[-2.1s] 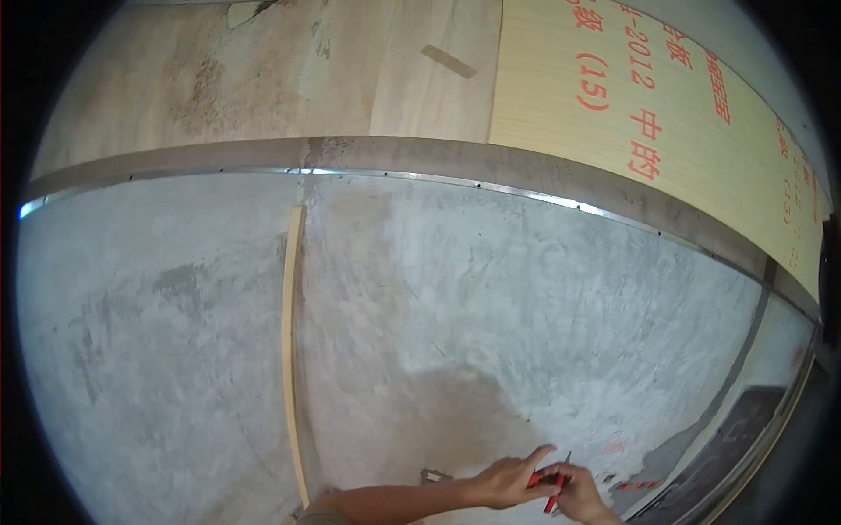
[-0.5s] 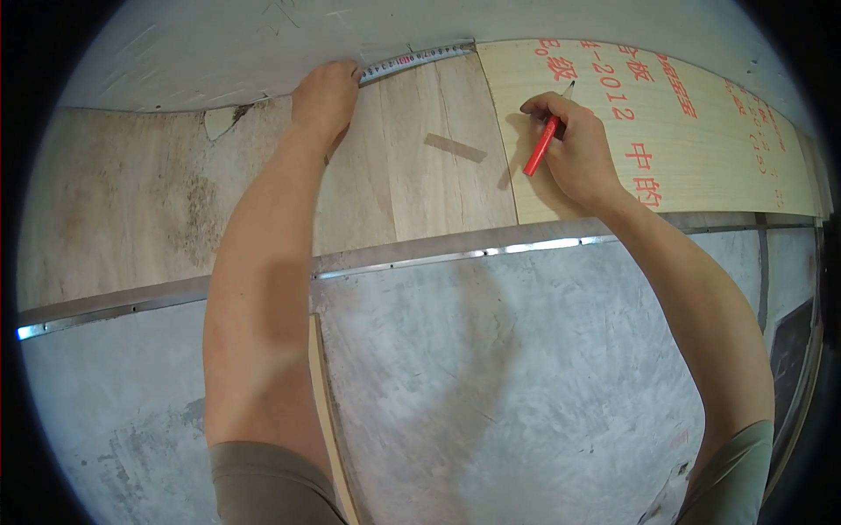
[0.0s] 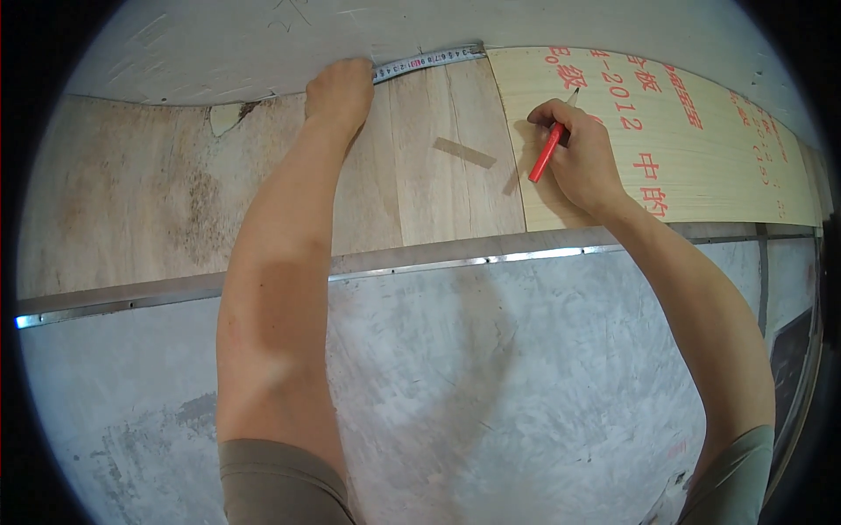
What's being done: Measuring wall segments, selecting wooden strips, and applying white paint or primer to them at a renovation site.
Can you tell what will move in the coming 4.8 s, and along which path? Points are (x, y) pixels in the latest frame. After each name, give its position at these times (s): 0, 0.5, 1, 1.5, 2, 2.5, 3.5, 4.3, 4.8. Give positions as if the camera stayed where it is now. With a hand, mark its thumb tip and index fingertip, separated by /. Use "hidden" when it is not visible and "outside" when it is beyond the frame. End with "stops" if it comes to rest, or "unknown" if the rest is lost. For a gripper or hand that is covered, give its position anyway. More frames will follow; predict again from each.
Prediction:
orange tape measure: (361, 79) (362, 79) (368, 195) (376, 267) (379, 259) (382, 257) (382, 255) (384, 253) (408, 412)
red carpenter pencil: (552, 139) (552, 143) (592, 161) (557, 266) (547, 265) (549, 262) (505, 206) (490, 218) (495, 210)
left hand: (361, 76)/(360, 78) (358, 75)/(360, 76) (380, 174)/(367, 182) (386, 258)/(371, 268) (382, 252)/(371, 258) (384, 253)/(374, 257) (382, 246)/(373, 251) (382, 252)/(375, 253) (410, 409)/(400, 410)
right hand: (549, 138)/(537, 121) (549, 136)/(541, 123) (571, 143)/(566, 135) (524, 241)/(513, 247) (521, 236)/(513, 245) (523, 238)/(517, 253) (465, 224)/(479, 239) (465, 225)/(477, 240) (466, 220)/(478, 232)

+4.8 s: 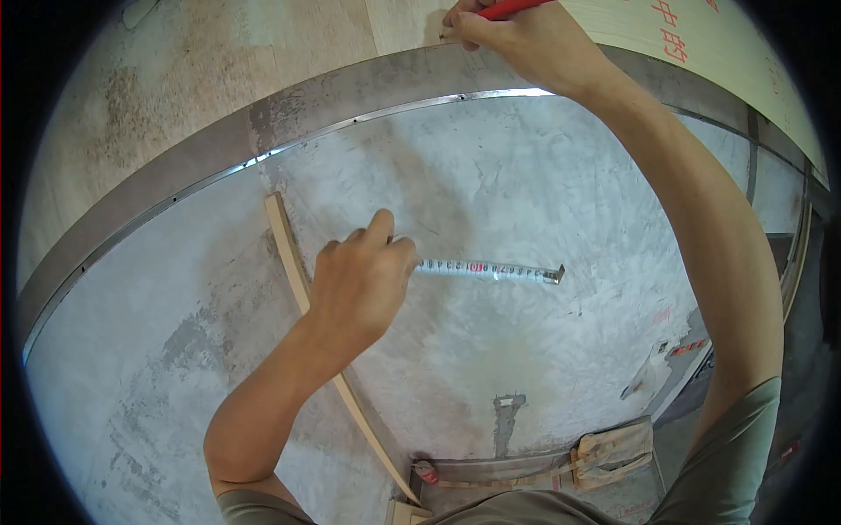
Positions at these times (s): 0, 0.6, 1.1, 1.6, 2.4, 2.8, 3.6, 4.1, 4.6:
orange tape measure: (405, 264) (373, 245) (394, 238) (387, 180) (305, 120) (296, 113) (298, 107) (299, 106) (369, 315)
red carpenter pencil: (499, 10) (534, 286) (712, 211) (700, 139) (750, 123) (758, 132) (764, 137) (765, 136) (751, 236)
left hand: (407, 259)/(396, 263) (383, 212)/(373, 230) (373, 239)/(376, 216) (359, 170)/(347, 178) (294, 122)/(284, 129) (295, 112)/(282, 119) (296, 107)/(283, 115) (299, 110)/(285, 113) (384, 325)/(379, 306)
right hand: (463, 20)/(476, 36) (499, 262)/(482, 265) (704, 190)/(693, 200) (703, 125)/(691, 127) (738, 96)/(726, 96) (736, 101)/(726, 96) (739, 105)/(729, 96) (740, 105)/(730, 98) (734, 213)/(729, 208)

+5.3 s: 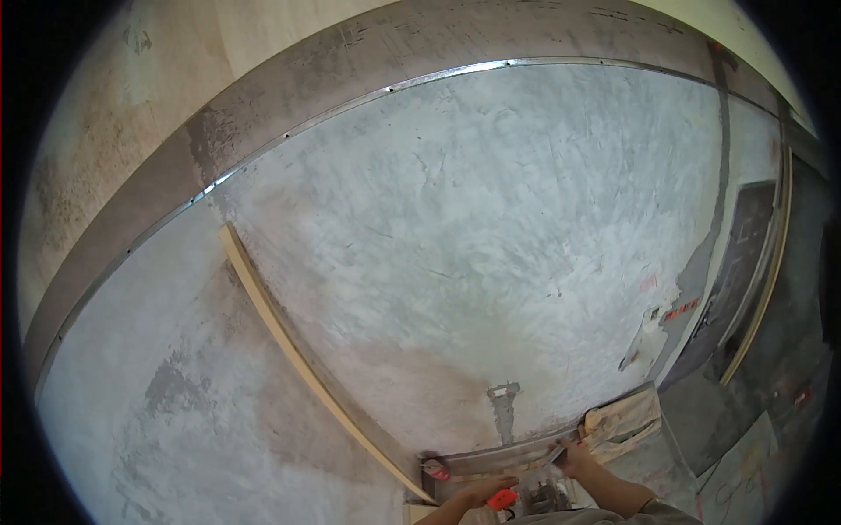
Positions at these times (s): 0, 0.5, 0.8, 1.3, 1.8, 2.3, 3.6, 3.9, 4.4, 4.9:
orange tape measure: (502, 499) (562, 483) (582, 478) (589, 486) (582, 496) (575, 492) (542, 464) outside outside outside
left hand: (514, 483)/(519, 483) (580, 471)/(572, 460) (583, 481)/(585, 465) (582, 497)/(591, 491) (569, 505)/(581, 501) (569, 501)/(581, 494) (539, 458)/(539, 450) outside outside outside
right hand: (561, 439)/(556, 441) (637, 480)/(636, 475) (692, 516)/(692, 518) outside outside outside outside outside outside outside

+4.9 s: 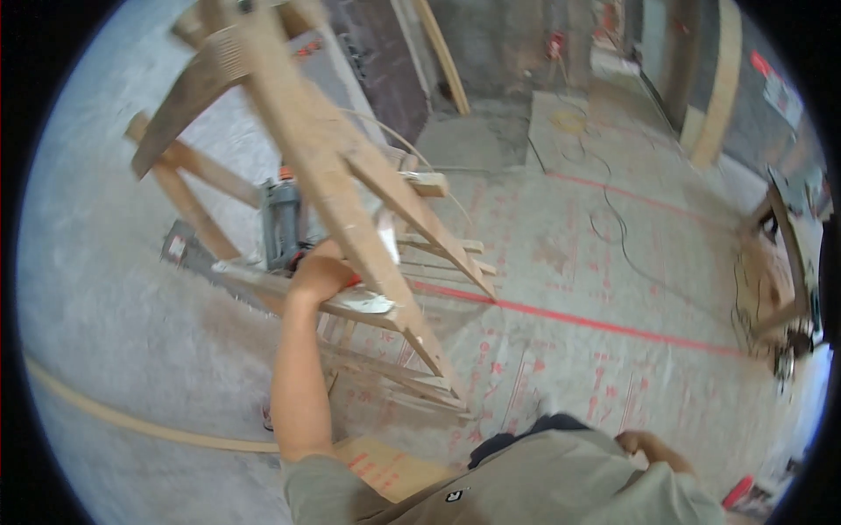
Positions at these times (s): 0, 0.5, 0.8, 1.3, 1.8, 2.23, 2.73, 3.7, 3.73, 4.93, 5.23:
orange tape measure: (352, 280) (322, 287) (322, 287) hidden hidden hidden hidden hidden hidden hidden hidden
long plywood strip: (443, 55) (443, 55) (443, 55) (443, 55) (443, 55) (443, 55) (443, 55) (408, 7) (410, 6) (445, 95) (498, 116)
left hand: (355, 261)/(355, 248) (281, 403)/(278, 404) (485, 452)/(487, 455) (513, 312)/(513, 313) (461, 166)/(461, 164) (471, 145)/(469, 147) (440, 124)/(438, 125) (449, 108)/(445, 111) (448, 109)/(444, 112) (503, 57)/(507, 53) (547, 82)/(552, 79)
right hand: (620, 454)/(613, 453) (627, 398)/(625, 396) (639, 368)/(640, 370) (629, 294)/(627, 298) (586, 173)/(582, 171) (563, 151)/(563, 155) (529, 134)/(531, 137) (422, 28)/(423, 26) (423, 28)/(424, 25) (490, 4)/(491, 10) (520, 15)/(532, 18)

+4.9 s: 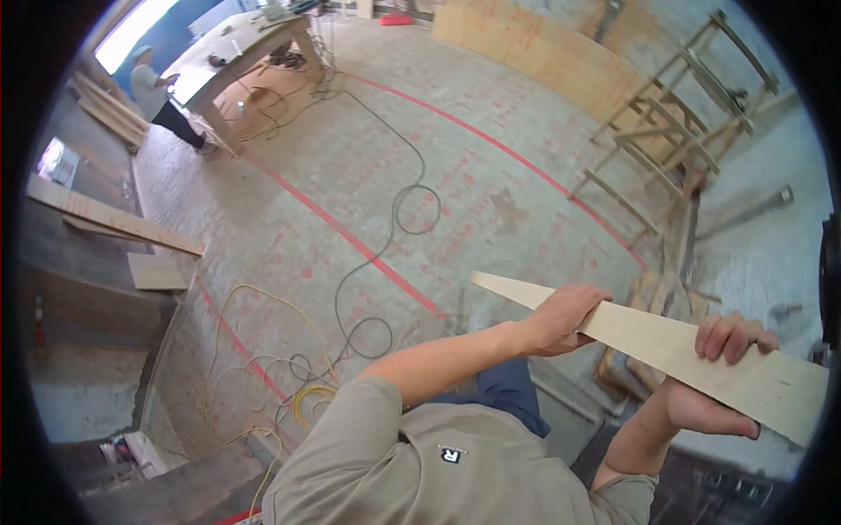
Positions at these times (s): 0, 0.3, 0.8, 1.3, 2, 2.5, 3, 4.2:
long plywood strip: (657, 341) (613, 210) (514, 92) (432, 17) (332, 11) (276, 44) (262, 61) (284, 28)
blue electric jigsaw: hidden (307, 8) (307, 8) (307, 8) (307, 8) (307, 8) (300, 18) (278, 21)
left hand: (594, 345)/(614, 300) (541, 190)/(542, 168) (425, 97)/(409, 76) (386, 42)/(371, 40) (348, 15)/(337, 18) (316, 10)/(305, 14) (320, 2)/(312, 7) outside/(319, 0)
right hand: (748, 450)/(761, 334) (701, 177)/(669, 94) (490, 7)/outside outside outside (318, 14)/(313, 9) (306, 25)/(302, 25) outside/(305, 0)

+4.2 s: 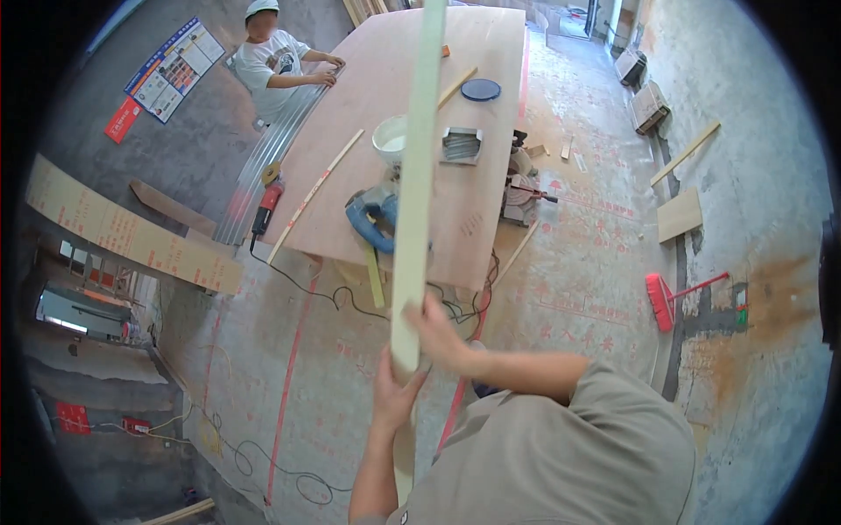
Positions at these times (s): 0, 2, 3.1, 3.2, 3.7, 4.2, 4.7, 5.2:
long plywood strip: (414, 223) (694, 184) (715, 203) (705, 201) (617, 179) (662, 150) (678, 173) (538, 224)
left hand: (421, 383)/(397, 354) (741, 441)/(757, 376) (748, 458)/(747, 395) (744, 456)/(740, 391) (675, 389)/(675, 353) (714, 390)/(744, 387) (711, 372)/(747, 349) (531, 355)/(537, 345)
right hand: (408, 305)/(400, 296) (612, 94)/(630, 100) (670, 119)/(669, 123) (620, 99)/(617, 105) (586, 90)/(556, 87) (579, 66)/(569, 61) (617, 74)/(586, 71) (534, 210)/(525, 218)

